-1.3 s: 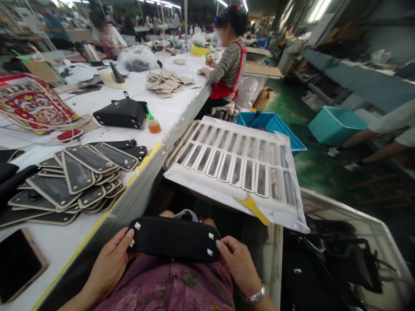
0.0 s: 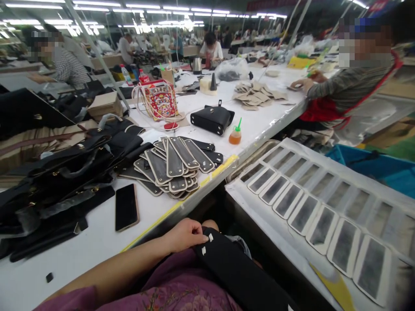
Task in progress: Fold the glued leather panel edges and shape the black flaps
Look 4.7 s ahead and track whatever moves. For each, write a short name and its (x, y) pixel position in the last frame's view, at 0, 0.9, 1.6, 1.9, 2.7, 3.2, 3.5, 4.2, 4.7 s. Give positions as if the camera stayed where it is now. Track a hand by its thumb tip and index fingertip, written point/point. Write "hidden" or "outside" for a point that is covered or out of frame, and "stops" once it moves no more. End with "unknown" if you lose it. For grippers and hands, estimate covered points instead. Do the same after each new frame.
black leather handbag with plastic-wrapped handle: (241, 273) (240, 275) (240, 274) (243, 282) (242, 281) (240, 279) (242, 277) stops
left hand: (207, 240)/(199, 242) (207, 237)/(199, 241) (206, 235)/(199, 240) (207, 237)/(200, 235) outside/(299, 310) outside outside outside outside

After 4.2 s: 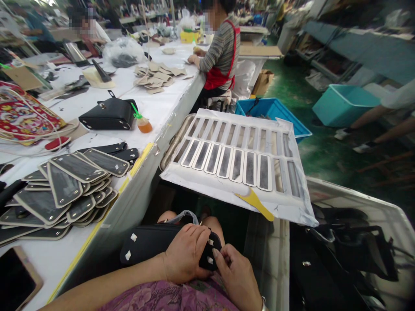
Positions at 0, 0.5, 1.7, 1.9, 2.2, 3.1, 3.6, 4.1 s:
black leather handbag with plastic-wrapped handle: (167, 244) (167, 242) (144, 247) (141, 245) (146, 244) (153, 250) (153, 247) (140, 245)
left hand: (210, 269)/(212, 234) (209, 278)/(217, 243) (116, 243)/(115, 247) (116, 239)/(115, 245) (115, 238)/(118, 244) (130, 235)/(131, 243) (120, 238)/(118, 247) (117, 241)/(116, 246)
right hand: (216, 251)/(220, 264) (215, 247)/(223, 260) (137, 261)/(136, 225) (141, 259)/(141, 225) (155, 260)/(153, 224) (164, 258)/(166, 222) (164, 260)/(164, 228) (144, 261)/(144, 226)

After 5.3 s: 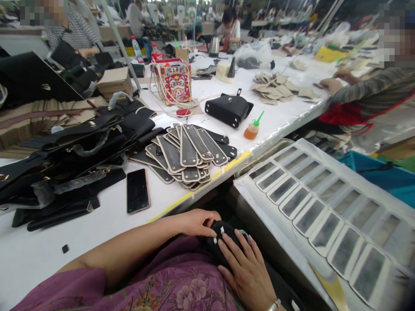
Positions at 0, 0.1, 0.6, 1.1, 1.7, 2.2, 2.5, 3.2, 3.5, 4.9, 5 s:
black leather handbag with plastic-wrapped handle: (237, 255) (241, 253) (245, 258) (244, 265) (251, 275) (252, 276) (254, 269) (250, 268) (251, 268) (251, 280) (258, 287)
left hand: (216, 237)/(209, 229) (214, 240)/(209, 229) (220, 219)/(220, 219) (225, 230)/(232, 223) (240, 294)/(258, 250) (240, 291)/(256, 251) (242, 283)/(256, 249) (244, 281)/(254, 247) (246, 281)/(253, 246) (255, 257)/(250, 248) (260, 271)/(261, 250)
right hand: (223, 263)/(218, 241) (223, 265)/(218, 242) (222, 265)/(218, 241) (244, 293)/(244, 261) (250, 296)/(262, 262) (249, 296)/(262, 261) (252, 292)/(263, 258) (251, 255)/(258, 263) (254, 249)/(259, 259) (270, 262)/(269, 270) (279, 279)/(281, 269)

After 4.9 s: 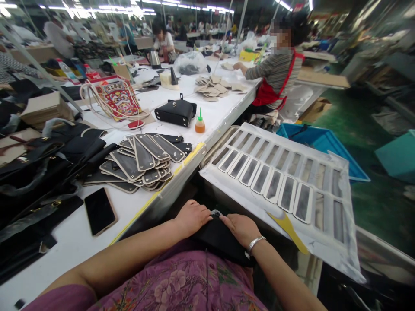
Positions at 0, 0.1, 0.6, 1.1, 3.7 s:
left hand: (212, 218)/(210, 214) (216, 225)/(216, 211) (227, 253)/(224, 221) (228, 237)/(222, 222) (262, 251)/(259, 240)
right hand: (223, 217)/(228, 225) (231, 225)/(235, 220) (237, 243)/(243, 231) (239, 235)/(243, 235) (253, 244)/(237, 239)

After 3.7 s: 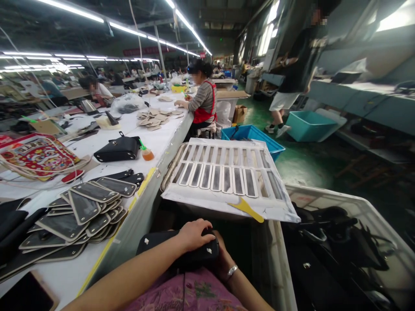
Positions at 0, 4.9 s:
black leather handbag with plastic-wrapped handle: (180, 251) outside
left hand: (214, 236)/(213, 228) outside

